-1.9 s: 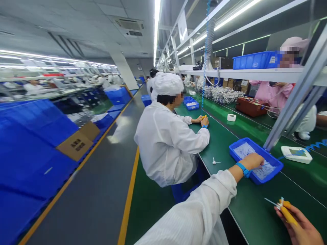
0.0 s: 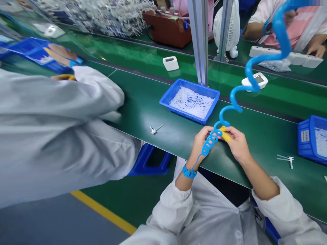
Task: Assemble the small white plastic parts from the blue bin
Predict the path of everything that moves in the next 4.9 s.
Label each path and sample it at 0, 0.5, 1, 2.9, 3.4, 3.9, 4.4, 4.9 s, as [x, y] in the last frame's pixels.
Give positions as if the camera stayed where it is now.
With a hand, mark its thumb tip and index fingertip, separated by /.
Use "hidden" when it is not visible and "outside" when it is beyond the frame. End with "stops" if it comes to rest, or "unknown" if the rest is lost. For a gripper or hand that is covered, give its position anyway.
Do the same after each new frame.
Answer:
white plastic connector with tubes: [219, 131] [219, 134] [213, 130] [290, 162] stops
white plastic connector with tubes: [154, 131] [154, 131] hidden [172, 136] [207, 151] [220, 138] [234, 123] [240, 125]
left hand: [217, 134]/[217, 132] [215, 135]/[218, 136] [217, 133]/[216, 132] [171, 141]/[173, 137] [212, 164]/[205, 153] unknown
right hand: [219, 133]/[220, 132] [219, 134]/[220, 134] [222, 133]/[219, 131] [226, 166]/[220, 160] unknown

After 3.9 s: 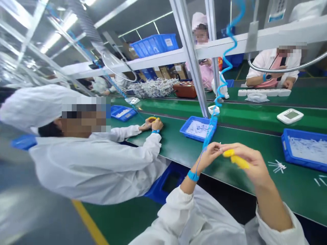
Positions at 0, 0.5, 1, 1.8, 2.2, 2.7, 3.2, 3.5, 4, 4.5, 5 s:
white plastic connector with tubes: [217, 149] [224, 137] [230, 139] [230, 139] [229, 139] [225, 143] [225, 145] stops
right hand: [229, 156]/[224, 154] [228, 139]/[226, 138] [229, 140]/[231, 137] [229, 139]/[230, 137] [229, 137]/[230, 137] [225, 142]/[226, 141] [224, 142]/[225, 142] stops

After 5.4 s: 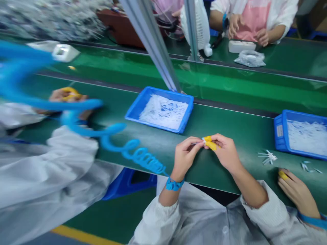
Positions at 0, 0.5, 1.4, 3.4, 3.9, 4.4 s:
white plastic connector with tubes: [204, 141] [197, 138] [230, 145] [263, 149] stops
bunch of short white tubes: [309, 167] [309, 167] [309, 167] [309, 167] [309, 167] [301, 163]
left hand: [201, 143]/[202, 144] [199, 141]/[198, 142] [237, 153]/[231, 148] unknown
right hand: [204, 145]/[203, 142] [201, 142]/[200, 139] [241, 189]/[232, 179] [233, 190]/[233, 177] [276, 178]/[271, 170] [298, 164]/[298, 157]

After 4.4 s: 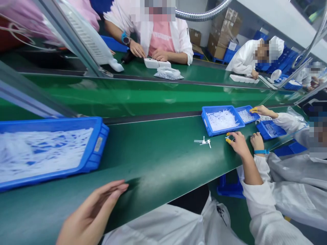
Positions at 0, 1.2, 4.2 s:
left hand: [121, 190]/[124, 184] [119, 188]/[122, 183] [142, 176]/[151, 171]

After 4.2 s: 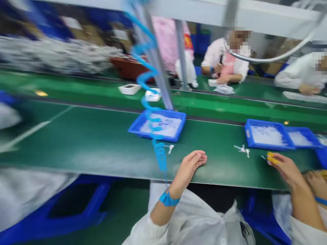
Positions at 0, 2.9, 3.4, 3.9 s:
left hand: [203, 153]/[206, 154] [79, 110]/[81, 111] unknown

